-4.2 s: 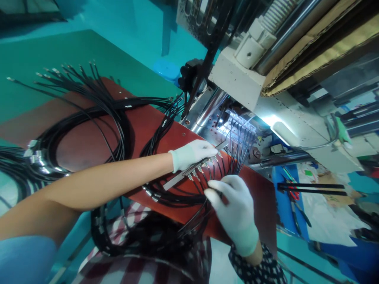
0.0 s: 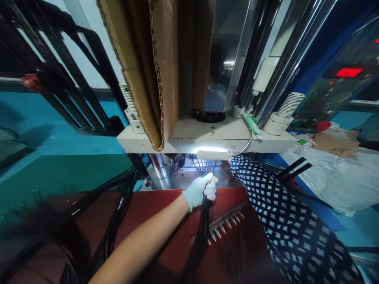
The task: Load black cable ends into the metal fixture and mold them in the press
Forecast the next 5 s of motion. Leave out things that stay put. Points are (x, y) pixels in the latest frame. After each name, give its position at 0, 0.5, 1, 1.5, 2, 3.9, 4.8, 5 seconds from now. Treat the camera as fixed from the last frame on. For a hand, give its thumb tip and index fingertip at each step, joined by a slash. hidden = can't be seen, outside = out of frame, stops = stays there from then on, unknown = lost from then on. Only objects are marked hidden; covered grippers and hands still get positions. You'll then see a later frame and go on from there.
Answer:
metal fixture bar: hidden (193, 172) (194, 188) (194, 183) (193, 186) (198, 188) (193, 189) (193, 189)
black cable bundle: (201, 233) (215, 275) (150, 266) hidden outside hidden hidden hidden
left hand: (211, 174)/(214, 181) (230, 237)/(230, 260) (139, 179)/(132, 184) unknown

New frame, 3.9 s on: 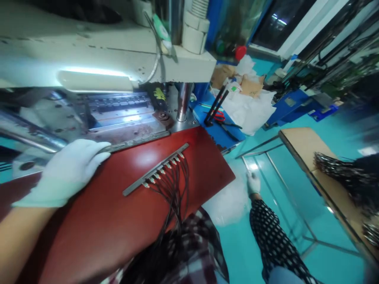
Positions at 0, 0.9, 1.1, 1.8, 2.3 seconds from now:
metal fixture bar: (130, 143) (123, 145) (122, 145) (125, 144) (133, 142)
right hand: (251, 167)/(251, 168) (131, 142)/(138, 144) (132, 142)/(138, 143) (141, 137)/(145, 140) (156, 149)/(157, 152)

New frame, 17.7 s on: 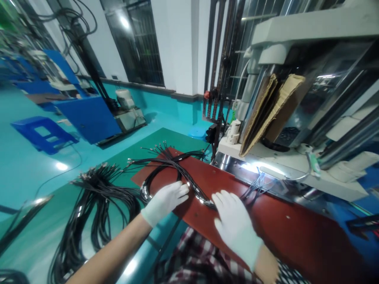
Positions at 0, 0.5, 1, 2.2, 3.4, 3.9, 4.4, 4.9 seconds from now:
metal fixture bar: hidden hidden hidden hidden hidden (251, 186) (242, 187) (240, 187)
black cable bundle: (201, 196) (203, 188) (232, 219) outside outside outside outside outside
left hand: (180, 186)/(183, 183) (184, 166)/(188, 169) (231, 168)/(228, 169) outside (257, 180)/(262, 188) (251, 187)/(247, 186) (238, 187)/(236, 184) (233, 186)/(229, 186)
right hand: (221, 219)/(215, 201) (218, 201)/(212, 199) (284, 215)/(284, 166) unknown

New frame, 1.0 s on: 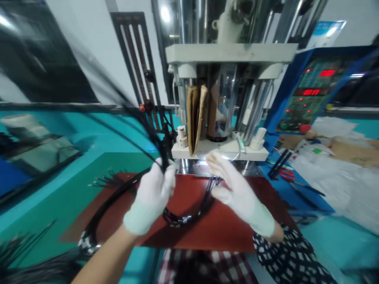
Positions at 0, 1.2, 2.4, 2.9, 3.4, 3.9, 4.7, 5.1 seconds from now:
metal fixture bar: hidden hidden hidden (210, 178) (203, 181) (201, 183) (204, 190) (205, 191)
black cable bundle: (175, 215) outside (230, 254) (230, 251) (230, 251) (232, 261) (228, 257) (225, 256)
left hand: (173, 170)/(173, 172) outside (208, 171)/(215, 175) (209, 179)/(207, 179) (200, 183)/(198, 181) (195, 184)/(192, 186) (206, 183)/(206, 193) (209, 185)/(205, 196)
right hand: (210, 190)/(211, 153) (358, 194)/(336, 185) (215, 200)/(212, 203) (218, 196)/(212, 203) (226, 201)/(221, 200) (218, 204)/(216, 208) (201, 206)/(206, 214) (198, 211)/(205, 218)

